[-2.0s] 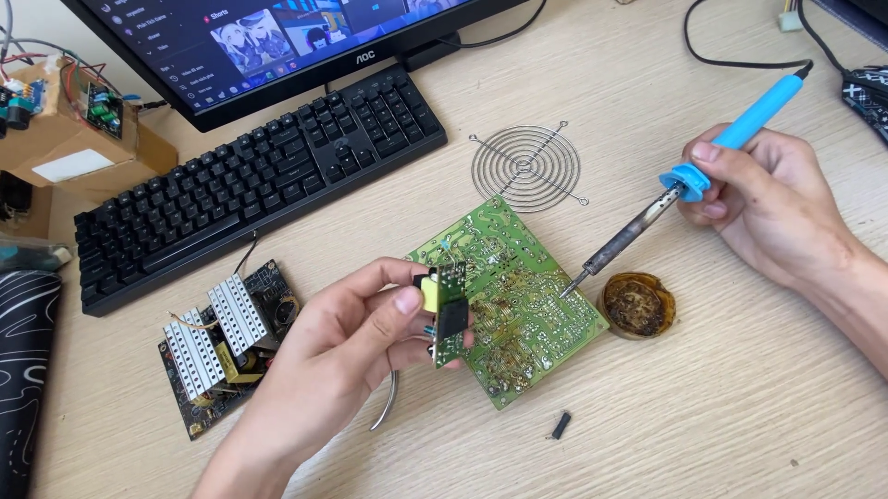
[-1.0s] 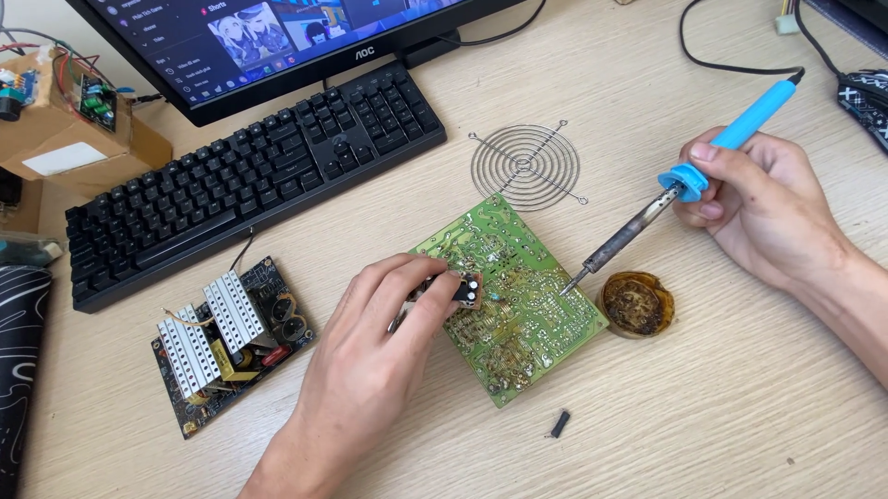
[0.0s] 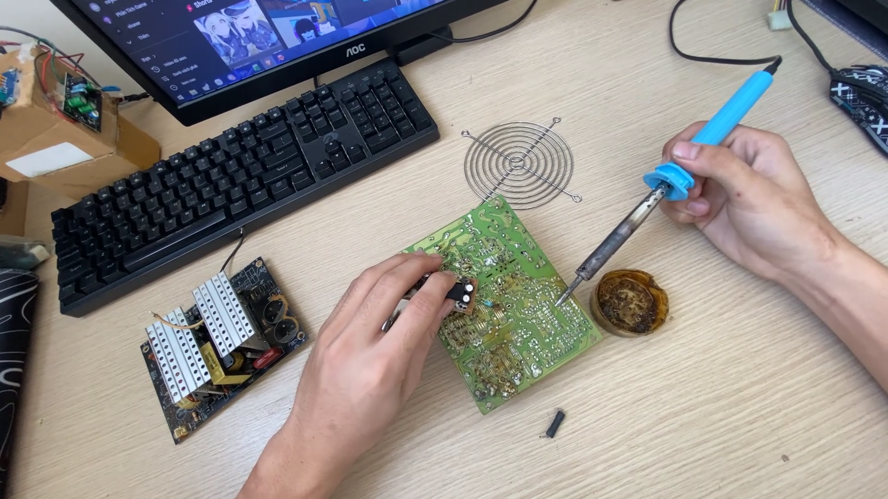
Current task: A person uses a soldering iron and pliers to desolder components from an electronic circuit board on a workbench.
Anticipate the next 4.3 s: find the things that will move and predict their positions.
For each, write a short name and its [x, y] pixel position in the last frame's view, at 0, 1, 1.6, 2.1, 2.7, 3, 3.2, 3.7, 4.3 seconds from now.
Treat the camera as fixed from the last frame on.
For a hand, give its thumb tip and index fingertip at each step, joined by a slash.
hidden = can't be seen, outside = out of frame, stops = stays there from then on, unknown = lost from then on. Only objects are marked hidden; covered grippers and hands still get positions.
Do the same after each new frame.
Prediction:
left hand: [449, 301]/[448, 278] [446, 301]/[448, 278] [448, 302]/[446, 278] [447, 302]/[449, 278] [447, 301]/[448, 274] [448, 302]/[449, 276] [450, 300]/[449, 276] [472, 381]/[415, 225] [478, 438]/[420, 230]
right hand: [673, 150]/[687, 175] [672, 153]/[686, 176] [685, 151]/[688, 174] [672, 157]/[682, 181] [669, 162]/[674, 180] [671, 163]/[675, 182] [673, 163]/[677, 182] [675, 165]/[676, 182] [669, 171]/[666, 184]

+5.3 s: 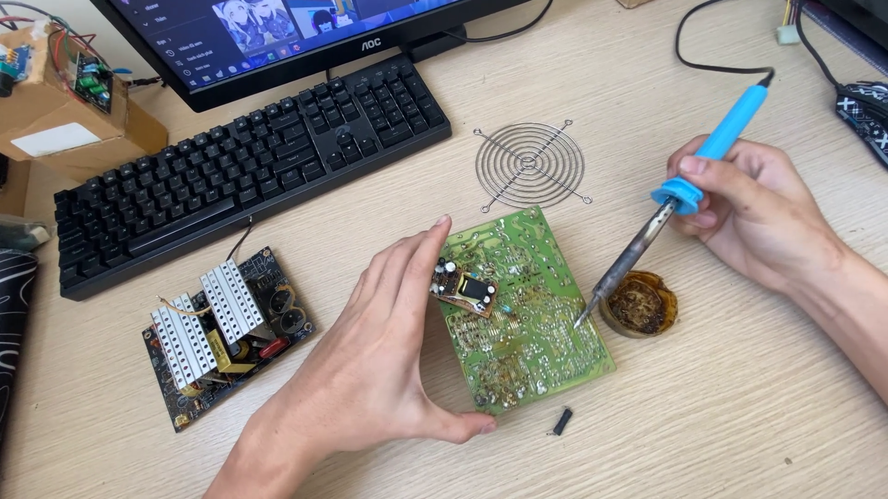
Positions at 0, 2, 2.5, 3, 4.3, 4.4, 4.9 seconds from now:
blue-handled soldering iron: [677, 197] [862, 135] outside outside [703, 172] [702, 172] [709, 180]
large green circuit board: [522, 310] [546, 253] [567, 250] stops
round cup of brown rosin flux: [638, 304] [547, 271] [628, 364] [617, 291] [529, 207] stops
left hand: [494, 432]/[443, 223] [542, 359]/[505, 217] [598, 418]/[596, 280] [602, 338]/[603, 251] [549, 239]/[494, 194] stops
right hand: [684, 165]/[688, 187] outside/[876, 102] outside outside [743, 178]/[733, 153] [740, 182]/[733, 151] [749, 184]/[744, 163]

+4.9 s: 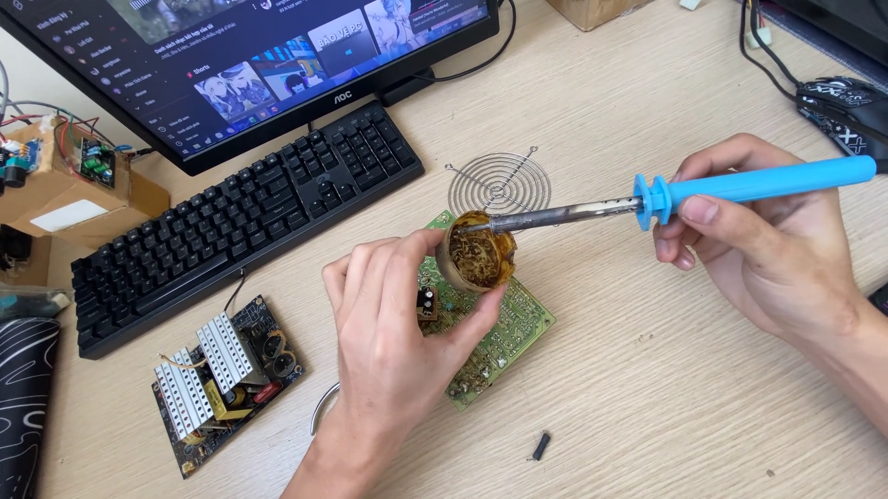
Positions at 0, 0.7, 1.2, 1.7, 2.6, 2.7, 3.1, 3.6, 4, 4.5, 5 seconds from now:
round cup of brown rosin flux: [476, 252] [476, 252] [475, 249] [470, 254] [478, 272] stops
left hand: [501, 278]/[443, 240] [501, 283]/[442, 238] [500, 281]/[439, 237] [488, 291]/[443, 227] [492, 310]/[459, 246] [491, 309]/[460, 248] [491, 306]/[462, 247] [487, 311]/[463, 239] [485, 325]/[465, 242] [485, 316]/[460, 240] [481, 317]/[461, 240]
right hand: [687, 205]/[683, 183] [698, 183]/[676, 183] [691, 195]/[665, 183] [706, 183]/[682, 173] [705, 179]/[677, 176] [704, 178]/[676, 177] [707, 174]/[676, 176] [711, 172]/[679, 175] [713, 178]/[680, 177] [701, 185]/[670, 182] [694, 185]/[661, 183]

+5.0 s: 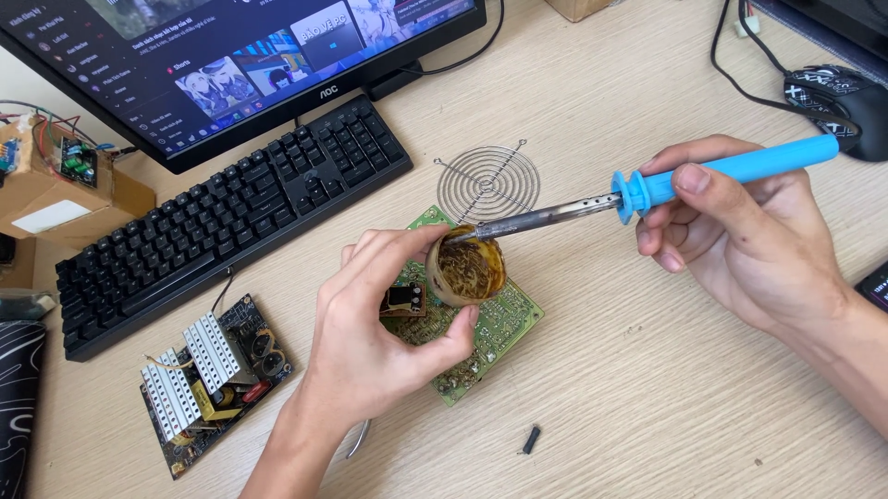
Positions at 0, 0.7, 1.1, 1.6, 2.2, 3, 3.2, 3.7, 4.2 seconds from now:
blue-handled soldering iron: [630, 197] [630, 196] [637, 190] [632, 195] [624, 203] [651, 198] [651, 197] [647, 203] [649, 205]
round cup of brown rosin flux: [466, 266] [463, 265] [456, 265] [465, 275] [456, 296] [398, 268] [352, 292] [315, 295] [297, 306]
left hand: [469, 311]/[448, 234] [467, 310]/[447, 231] [462, 307]/[440, 232] [466, 322]/[455, 238] [456, 339]/[456, 259] [406, 314]/[389, 240] [365, 334]/[333, 262] [341, 315]/[294, 297] [410, 358]/[328, 259]
right hand: [680, 176]/[648, 174] [680, 171]/[646, 173] [691, 164]/[658, 167] [682, 170]/[651, 172] [671, 177]/[644, 178] [689, 156]/[669, 180] [683, 157]/[669, 178] [675, 163]/[660, 181] [675, 162]/[659, 180]

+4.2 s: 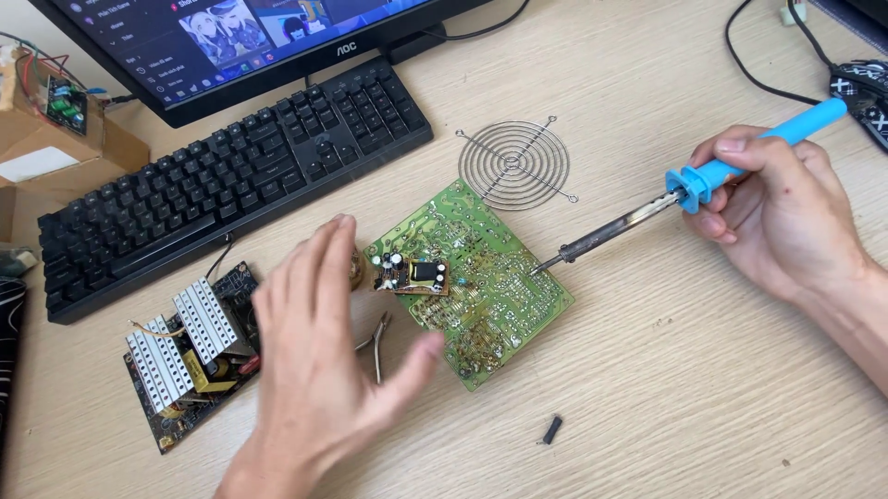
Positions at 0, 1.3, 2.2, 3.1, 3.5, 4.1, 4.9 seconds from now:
blue-handled soldering iron: [687, 190] [677, 190] [665, 185] [661, 184] [661, 179] [660, 181] [652, 194]
left hand: [433, 335]/[347, 224] [489, 391]/[359, 237] [487, 392]/[366, 238] [488, 393]/[369, 240] [488, 393]/[369, 240] [482, 399]/[370, 234] [430, 361]/[432, 409]
right hand: [720, 145]/[701, 164] [705, 148]/[689, 170] [682, 166]/[666, 162] [674, 157]/[702, 179] [683, 159]/[677, 153] [674, 158]/[681, 155] [665, 168]/[683, 188]

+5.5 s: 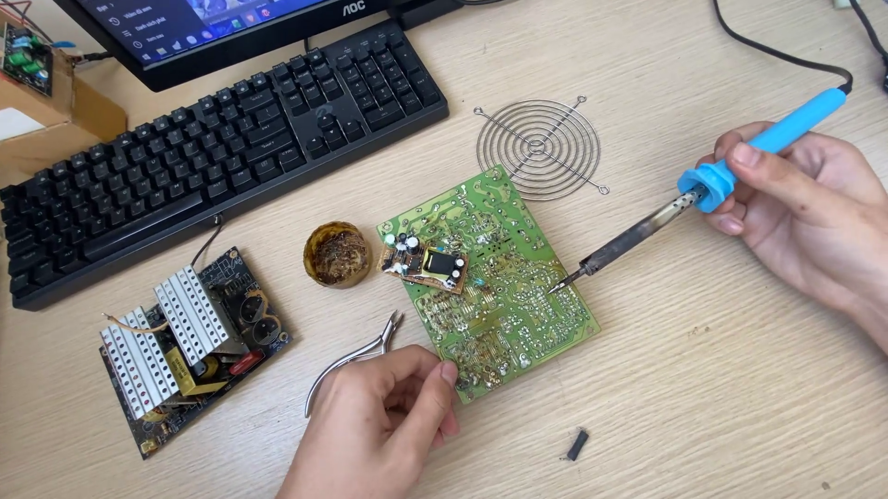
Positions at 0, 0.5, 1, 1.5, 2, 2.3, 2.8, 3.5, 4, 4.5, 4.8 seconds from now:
blue-handled soldering iron: [705, 187] [700, 190] [705, 188] [721, 184] [718, 183] [732, 173] [715, 186] [702, 187] [753, 155] [743, 163] [705, 186]
left hand: [449, 371]/[444, 428] [455, 371]/[441, 429] [458, 376]/[444, 431] [458, 377]/[446, 429] [460, 376]/[447, 429] [459, 378]/[446, 428] [459, 376]/[447, 429] [461, 374]/[446, 428] [460, 372]/[448, 424] [419, 315]/[388, 284] [416, 286]/[410, 257]
right hand: [731, 154]/[722, 165] [721, 162]/[728, 174] [727, 160]/[743, 179] [748, 152]/[742, 159] [744, 152]/[740, 158] [758, 140]/[749, 151] [740, 153]/[733, 161] [722, 160]/[746, 183] [787, 122]/[778, 140] [780, 122]/[767, 153] [729, 146]/[735, 174]

